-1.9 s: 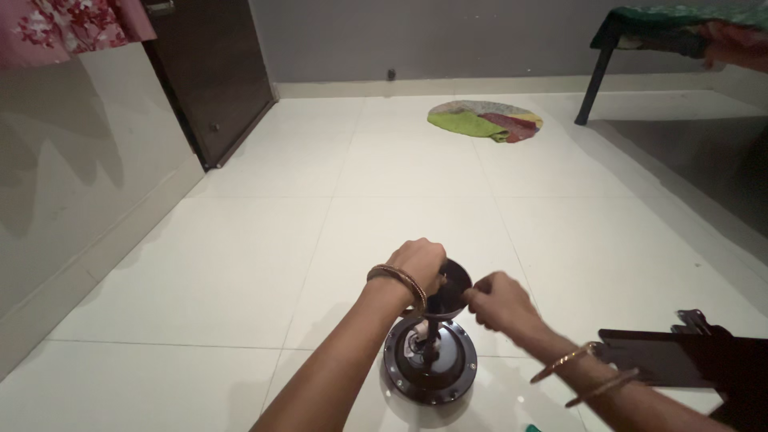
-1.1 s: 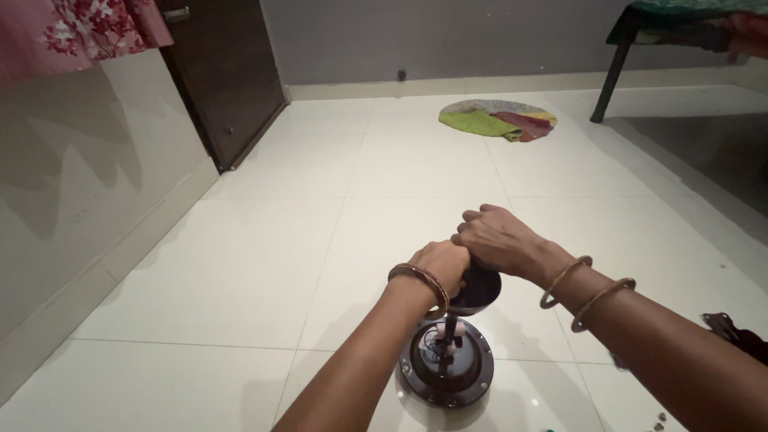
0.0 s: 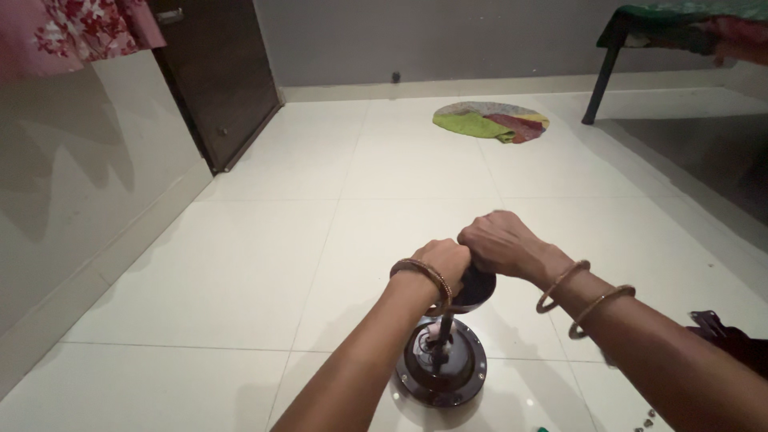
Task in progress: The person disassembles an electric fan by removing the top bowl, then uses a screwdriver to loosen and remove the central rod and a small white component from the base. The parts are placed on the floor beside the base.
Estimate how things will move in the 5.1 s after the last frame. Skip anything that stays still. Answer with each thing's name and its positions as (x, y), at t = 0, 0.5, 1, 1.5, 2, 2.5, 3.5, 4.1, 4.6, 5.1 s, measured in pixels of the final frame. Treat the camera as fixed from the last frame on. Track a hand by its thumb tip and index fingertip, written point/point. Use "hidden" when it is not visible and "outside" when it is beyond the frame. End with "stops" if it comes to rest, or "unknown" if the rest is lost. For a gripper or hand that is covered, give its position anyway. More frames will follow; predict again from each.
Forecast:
dark bowl-shaped fan canopy: (474, 288) (470, 284) (443, 257) (458, 261) (455, 257) (450, 254) (456, 252) stops
left hand: (452, 283)/(452, 273) (453, 274)/(458, 265) (451, 314)/(444, 303) stops
right hand: (478, 249)/(480, 250) (465, 239)/(473, 238) (469, 260)/(478, 250) (493, 244)/(472, 236) (456, 220)/(447, 196) (452, 277)/(463, 287) (472, 209)/(487, 184) (492, 257)/(489, 233) (471, 234)/(452, 218) (489, 259)/(484, 240)

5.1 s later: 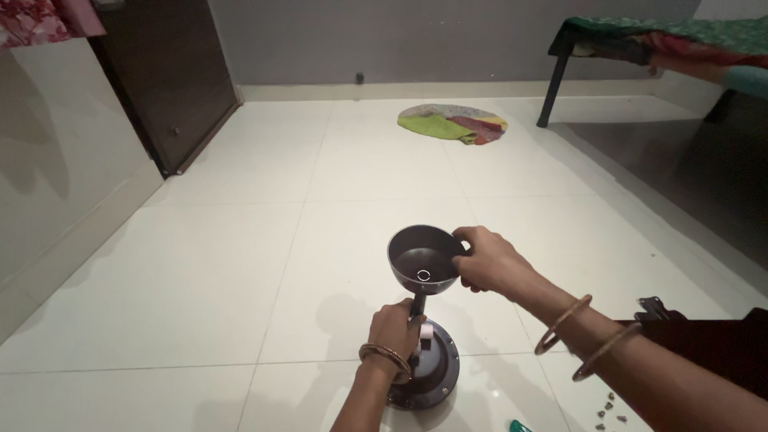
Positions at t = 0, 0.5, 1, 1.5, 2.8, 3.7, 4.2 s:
right hand: (457, 262)/(451, 243) (442, 242)/(417, 234) (447, 254)/(453, 228) (459, 244)/(435, 230) (465, 246)/(440, 228) (461, 261)/(475, 235) (462, 234)/(436, 220)

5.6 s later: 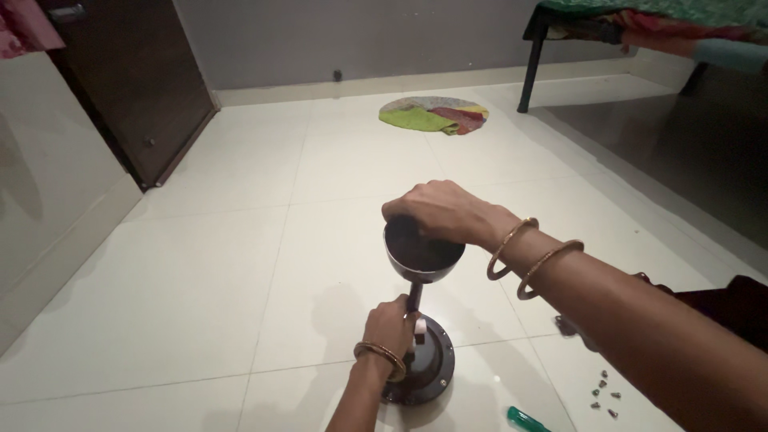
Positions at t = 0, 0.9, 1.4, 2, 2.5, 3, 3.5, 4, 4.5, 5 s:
dark bowl-shaped fan canopy: (424, 250) (447, 250) (524, 261) outside outside outside outside outside outside hidden
orange screwdriver with green handle: (527, 421) (527, 421) (527, 421) (527, 421) (527, 421) (527, 421) (527, 421) (527, 421) outside (621, 393)
left hand: (417, 312)/(411, 312) (416, 308)/(407, 304) (424, 312)/(397, 290) (638, 389)/(625, 390) outside outside outside outside outside (575, 412)/(566, 408)
right hand: (421, 224)/(393, 218) (480, 232)/(457, 213) (565, 244)/(537, 222) outside outside outside outside outside/(767, 403) outside/(742, 417) (682, 351)/(677, 332)

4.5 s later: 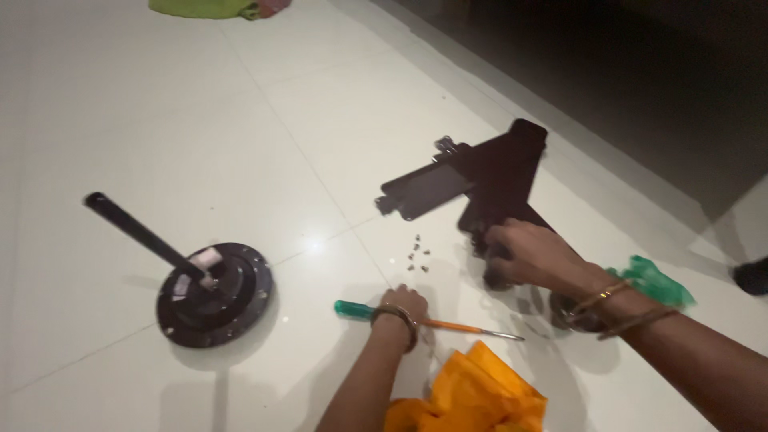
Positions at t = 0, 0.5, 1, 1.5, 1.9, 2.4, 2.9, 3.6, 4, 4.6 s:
orange screwdriver with green handle: (430, 323) (384, 263) (233, 254) (269, 254) (278, 252) (271, 251) (265, 258) (275, 257) (271, 249) (267, 244)
left hand: (414, 324)/(413, 311) (376, 286)/(370, 285) (287, 257)/(281, 255) (156, 213)/(160, 220) (121, 199)/(109, 203) (123, 205)/(112, 203) (128, 207)/(123, 202) stops
right hand: (500, 266)/(493, 244) (440, 205)/(440, 189) (304, 230)/(306, 214) (330, 253)/(327, 247) (324, 245)/(320, 243) (334, 238)/(320, 237) (311, 255)/(313, 244) (310, 261)/(318, 244) (304, 244)/(311, 243) (308, 228)/(313, 232)

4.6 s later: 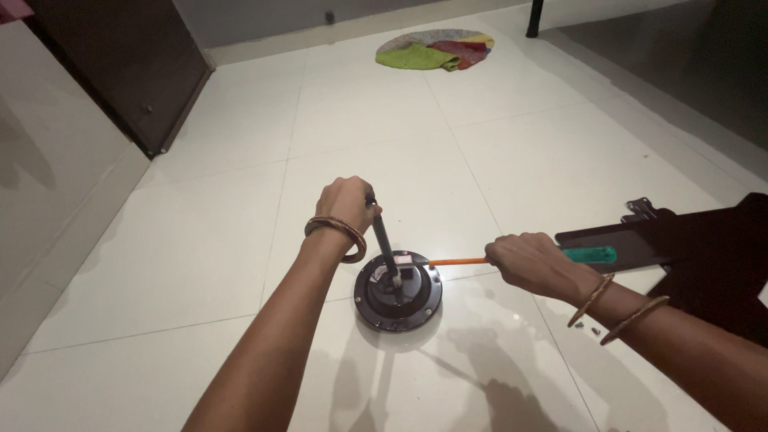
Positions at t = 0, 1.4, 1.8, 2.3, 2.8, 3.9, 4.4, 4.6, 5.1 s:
orange screwdriver with green handle: (492, 260) (493, 267) (491, 270) (536, 274) (527, 284) (494, 275) (492, 267) (495, 277) (520, 303)
left hand: (376, 210)/(371, 205) (377, 210)/(371, 205) (377, 211)/(371, 206) (374, 211)/(370, 205) (375, 209)/(368, 205) (378, 211)/(372, 206) (375, 212)/(370, 206) (376, 211)/(369, 206) (396, 215)/(381, 204)
right hand: (500, 256)/(503, 261) (486, 269)/(493, 269) (478, 280)/(488, 274) (541, 275)/(535, 269) (525, 289)/(530, 275) (486, 276)/(484, 265) (493, 267)/(496, 271) (498, 272)/(491, 277) (523, 310)/(524, 310)

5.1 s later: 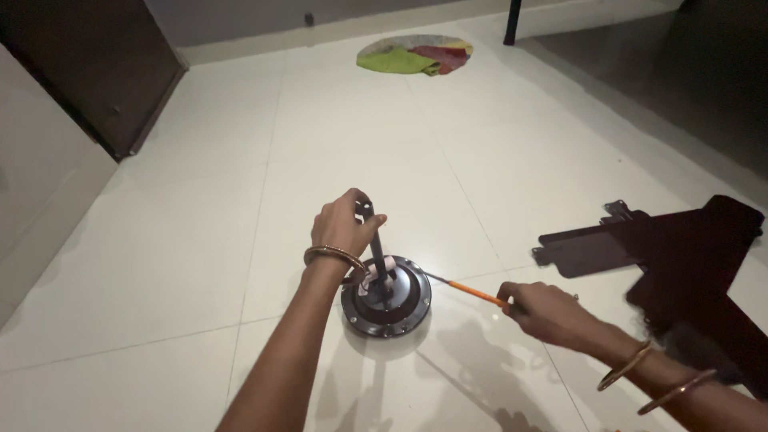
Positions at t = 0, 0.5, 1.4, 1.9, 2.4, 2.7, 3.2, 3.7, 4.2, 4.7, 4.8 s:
orange screwdriver with green handle: (503, 304) (479, 323) (482, 315) (483, 307) (484, 298) (484, 299) (484, 293) (484, 292) (484, 295) stops
left hand: (380, 219)/(365, 207) (381, 232)/(371, 228) (381, 233)/(368, 234) stops
right hand: (506, 310)/(507, 310) (473, 323)/(477, 327) (472, 316)/(479, 321) (473, 316)/(477, 303) (479, 300)/(481, 304) (465, 303)/(472, 295) (464, 298)/(466, 285) (469, 291)/(479, 299) (460, 294)/(474, 298) (456, 304)/(464, 295) (458, 303)/(466, 295)

